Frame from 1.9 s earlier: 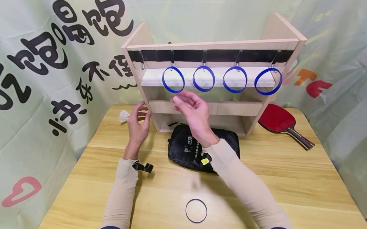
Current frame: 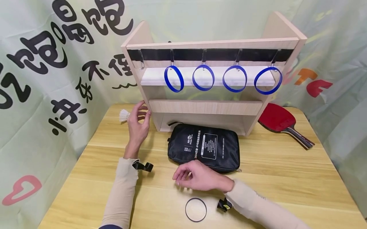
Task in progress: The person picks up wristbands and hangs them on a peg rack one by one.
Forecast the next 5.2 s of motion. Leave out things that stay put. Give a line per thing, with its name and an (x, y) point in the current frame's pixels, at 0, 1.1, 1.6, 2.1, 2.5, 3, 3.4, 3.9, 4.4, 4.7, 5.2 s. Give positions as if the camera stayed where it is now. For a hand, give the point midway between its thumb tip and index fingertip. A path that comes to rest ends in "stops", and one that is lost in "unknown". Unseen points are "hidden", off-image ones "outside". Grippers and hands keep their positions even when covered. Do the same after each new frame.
blue silicone wristband: (196, 209) (196, 210) (199, 216) (194, 212) (187, 209) (180, 193) (174, 172) (161, 147) (152, 117) (148, 102) (146, 82)
right hand: (179, 184) (198, 203) (202, 206) (199, 203) (196, 204) (189, 191) (186, 171) (174, 147) (165, 120) (162, 105) (157, 89)

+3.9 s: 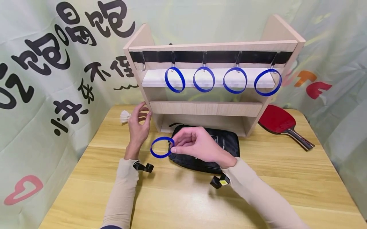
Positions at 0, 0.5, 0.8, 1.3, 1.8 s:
blue silicone wristband: (162, 147) (153, 117) (150, 103) (148, 83) (147, 74)
right hand: (175, 148) (166, 121) (163, 106) (159, 91) (156, 83)

